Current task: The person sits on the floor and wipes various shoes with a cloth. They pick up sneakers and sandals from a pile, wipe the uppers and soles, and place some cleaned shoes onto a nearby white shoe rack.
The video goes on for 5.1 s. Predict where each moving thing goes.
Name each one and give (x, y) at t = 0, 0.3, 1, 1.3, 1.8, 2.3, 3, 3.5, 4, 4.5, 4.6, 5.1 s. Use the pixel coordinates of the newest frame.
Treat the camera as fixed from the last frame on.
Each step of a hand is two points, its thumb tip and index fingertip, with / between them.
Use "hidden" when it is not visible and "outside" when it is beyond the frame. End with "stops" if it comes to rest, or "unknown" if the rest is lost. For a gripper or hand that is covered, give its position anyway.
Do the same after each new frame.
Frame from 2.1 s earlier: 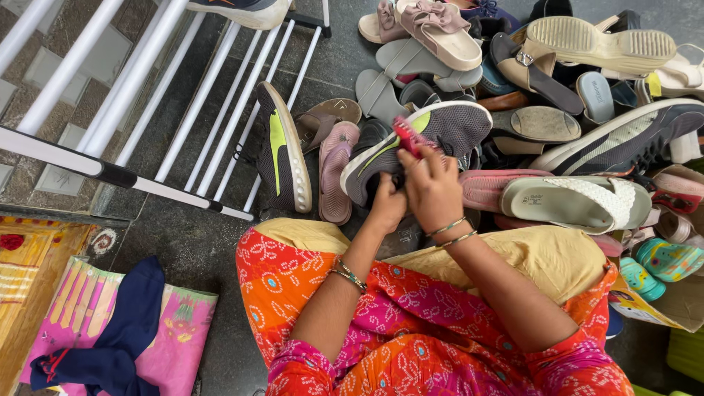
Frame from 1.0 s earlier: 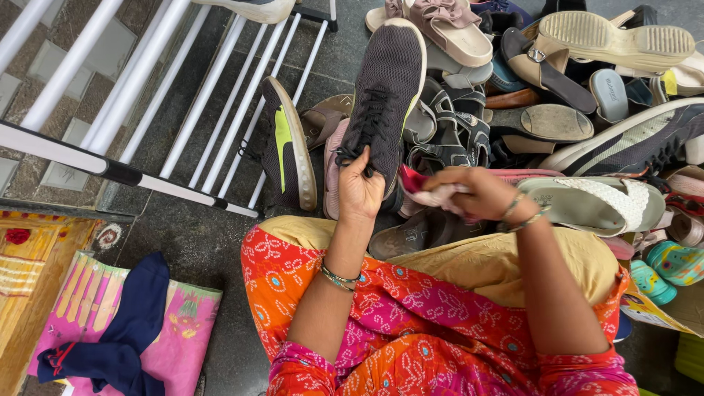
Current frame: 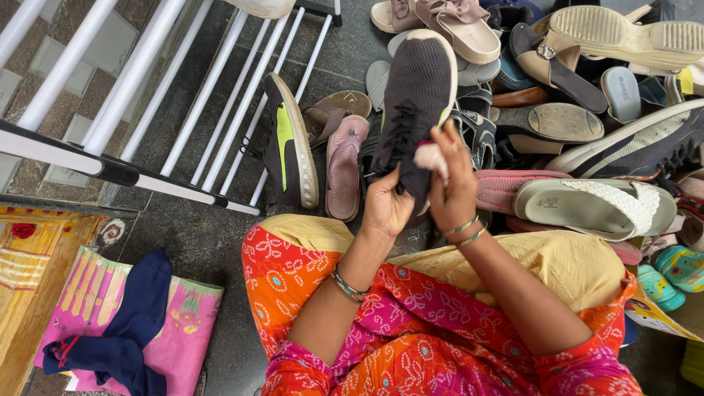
red and white patterned cloth: (430, 157) (425, 162) (413, 158) (394, 195) (412, 179) (432, 181) (451, 182) (529, 139) (543, 139) (547, 137) (551, 140) (581, 136)
gray knit sneaker with neon green accents: (416, 116) (420, 114) (403, 118) (341, 113) (306, 133) (343, 146) (415, 133) (412, 125) (412, 159) stops
gray knit sneaker with neon green accents: (289, 143) (289, 143) (289, 143) (289, 143) (289, 143) (289, 143) (289, 143) (289, 143) (275, 126) (304, 132) (309, 132) (508, 129)
left hand: (397, 165)/(411, 154) (396, 161)/(406, 150) (379, 155)/(394, 146) (340, 147)/(348, 133) (322, 149)/(338, 129) (352, 153)/(378, 143) (381, 152)/(375, 136) (415, 147)/(408, 136) (275, 125)/(256, 131) (312, 146)/(266, 147) (314, 138)/(280, 128) (492, 157)/(494, 125)
right hand: (440, 168)/(440, 130) (437, 167)/(439, 129) (414, 166)/(425, 152) (405, 202)/(401, 184) (417, 165)/(411, 153) (464, 158)/(431, 140) (474, 149)/(453, 144) (564, 120)/(532, 113) (578, 123)/(541, 111) (583, 121)/(550, 110) (585, 122)/(552, 111) (621, 123)/(591, 107)

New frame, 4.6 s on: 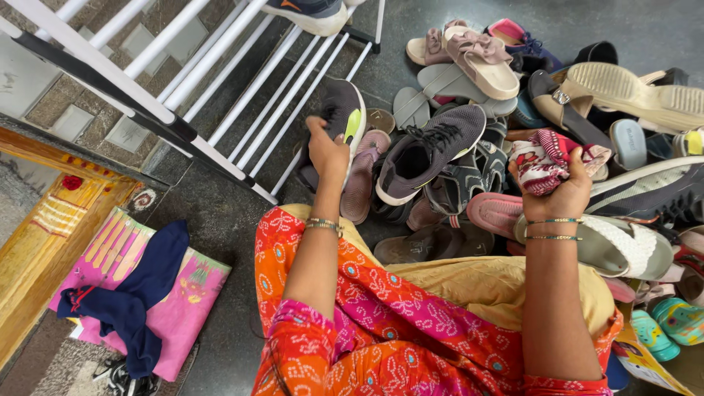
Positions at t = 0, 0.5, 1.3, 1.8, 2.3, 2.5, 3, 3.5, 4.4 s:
red and white patterned cloth: (552, 161) (581, 160) (567, 159) (573, 160) (569, 156) (575, 160) (592, 156) (582, 159) (586, 159)
gray knit sneaker with neon green accents: (431, 152) (431, 152) (449, 141) (438, 149) (432, 145) (457, 122) (369, 110) (359, 119) (340, 112)
gray knit sneaker with neon green accents: (339, 126) (509, 136) (484, 182) (481, 177) (485, 173) (511, 149) (397, 190) (384, 196) (401, 171)
left hand: (342, 133)/(315, 118) (493, 158)/(496, 128) (441, 159)/(419, 150) (464, 161)/(427, 153) (459, 161)/(439, 148) (446, 146)/(446, 139) (355, 135)/(377, 130) (355, 157)/(376, 149) (359, 168)/(390, 148)
right hand: (584, 146)/(556, 135) (616, 151)/(591, 135) (573, 144)/(574, 141) (583, 143)/(585, 138) (588, 143)/(594, 137) (606, 147)/(600, 139) (622, 144)/(604, 126) (612, 145)/(593, 130) (614, 145)/(597, 132)

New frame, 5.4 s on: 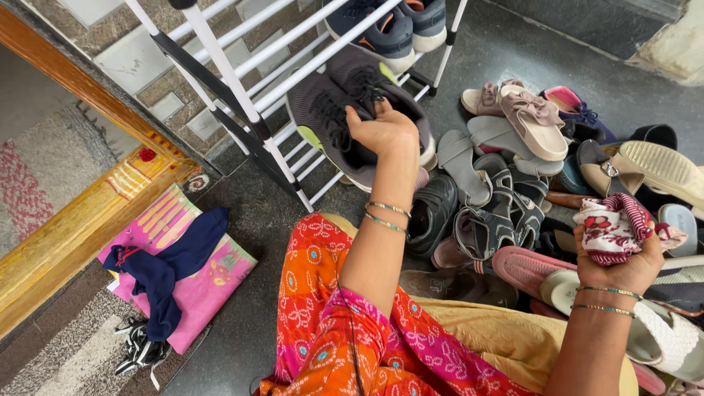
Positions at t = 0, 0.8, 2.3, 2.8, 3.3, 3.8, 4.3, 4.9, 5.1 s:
red and white patterned cloth: (618, 228) (581, 220) (568, 224) (564, 225) (568, 226) (568, 224) (571, 222) (653, 243) (630, 245)
gray knit sneaker with neon green accents: (336, 130) (308, 87) stops
gray knit sneaker with neon green accents: (380, 93) (352, 62) stops
left hand: (344, 109)/(363, 100) (372, 85)/(346, 72) (381, 145)/(389, 103) (381, 151)/(379, 106) (400, 151)/(393, 112) unknown
right hand: (651, 223)/(633, 206) (611, 211)/(593, 199) (596, 214)/(579, 202) (591, 214)/(575, 201) (593, 214)/(577, 203) (595, 214)/(579, 205) (598, 212)/(584, 205) (699, 236)/(669, 224) (679, 236)/(652, 228)

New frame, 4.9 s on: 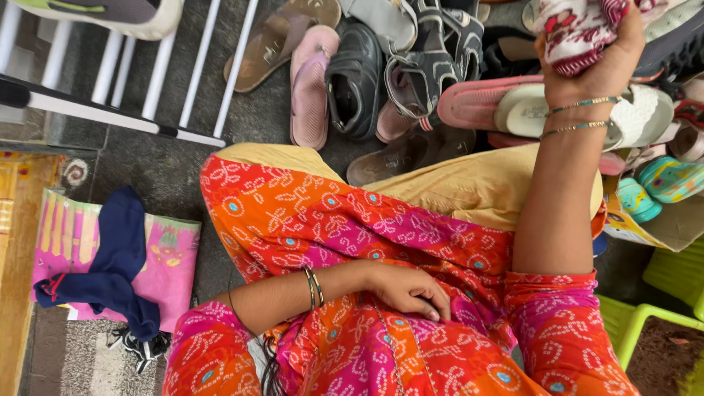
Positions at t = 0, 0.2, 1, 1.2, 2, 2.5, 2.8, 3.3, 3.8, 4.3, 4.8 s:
red and white patterned cloth: (583, 31) (559, 46) (514, 42) (503, 42) (607, 57) (594, 72) (607, 66) (631, 31) (418, 58) outside (699, 55)
gray sneaker with orange lining: (669, 38) (669, 38) (669, 38) (669, 38) (669, 38) outside outside outside outside (460, 28) (428, 22)
left hand: (431, 318)/(440, 323) (447, 330)/(458, 329) (466, 309)/(486, 314) (489, 329)/(508, 333) (369, 88)/(369, 77) (391, 96)/(391, 89) (388, 94)/(389, 88) (381, 90)/(382, 85) (404, 99)/(385, 40) (417, 99)/(416, 53) (413, 100)/(396, 81)
right hand: outside (609, 9)/(580, 12) unknown

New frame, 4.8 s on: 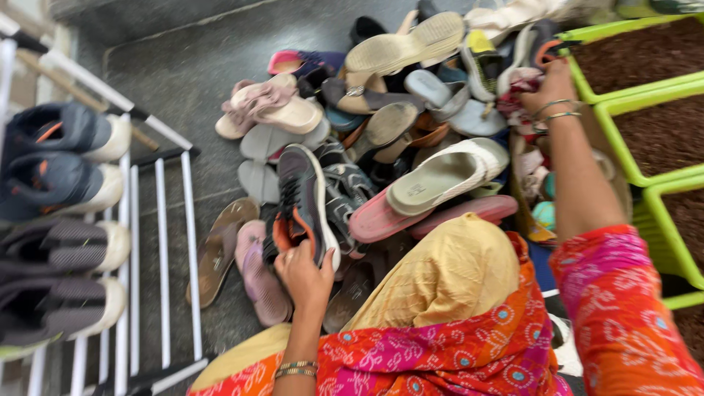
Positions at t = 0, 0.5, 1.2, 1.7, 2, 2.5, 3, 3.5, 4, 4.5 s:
red and white patterned cloth: (521, 97) (435, 114) (341, 233) (335, 176) (295, 213) (312, 253) (302, 268) (301, 262) (305, 272) (347, 199)
gray sneaker with orange lining: (304, 204) (227, 234) (198, 290) stops
gray sneaker with orange lining: (533, 53) (420, 72) (278, 237) (293, 222) (300, 226) (264, 201) (254, 220) (262, 217) (254, 220) (302, 211)
left hand: (332, 249)/(310, 244) (270, 259)/(259, 257) (270, 255)/(265, 252) (329, 249)/(319, 255) (326, 258)/(323, 256) (312, 270)/(309, 266) (284, 267)/(291, 264) (282, 257)/(297, 266) (226, 265)/(243, 238) (251, 271)/(267, 256)
right hand: (514, 93)/(545, 63) (445, 119)/(454, 94) (336, 234)/(331, 213) (330, 184)/(332, 169) (320, 218)/(291, 204) (313, 256)/(304, 242) (312, 282)/(287, 265) (308, 287)/(293, 268) (311, 302)/(305, 293) (342, 206)/(343, 205)

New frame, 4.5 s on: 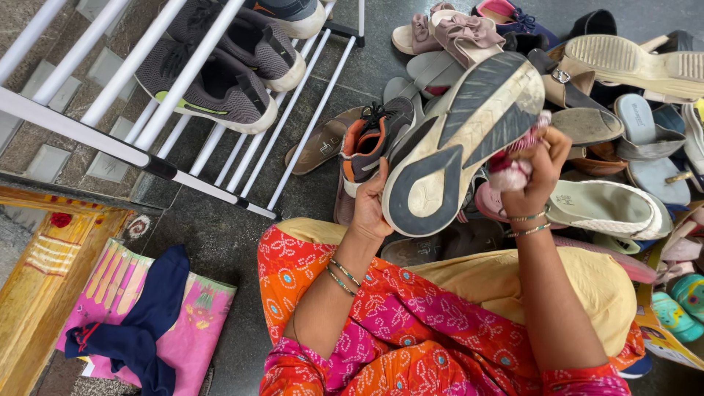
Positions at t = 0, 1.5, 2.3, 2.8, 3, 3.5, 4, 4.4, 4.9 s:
red and white patterned cloth: (517, 157) (486, 160) (462, 166) (411, 195) (484, 160) (398, 215) (457, 170) (519, 136) (484, 140)
gray sneaker with orange lining: (462, 143) (462, 167) (440, 162) (447, 169) (437, 185) (449, 177) (434, 182) (437, 160) (445, 170)
left hand: (378, 164)/(400, 161) (454, 178)/(446, 179) (445, 202)/(449, 182) (440, 220)/(442, 204) (441, 219)/(447, 213) (425, 210)/(433, 193) (436, 216)/(443, 204) (438, 195)/(449, 186) (429, 181)/(434, 171)
right hand: (505, 161)/(509, 161) (482, 174)/(489, 157) (459, 182)/(458, 156) (427, 196)/(408, 183) (493, 171)/(478, 151) (410, 222)/(395, 200) (466, 184)/(453, 162) (514, 153)/(520, 126) (479, 156)/(481, 133)

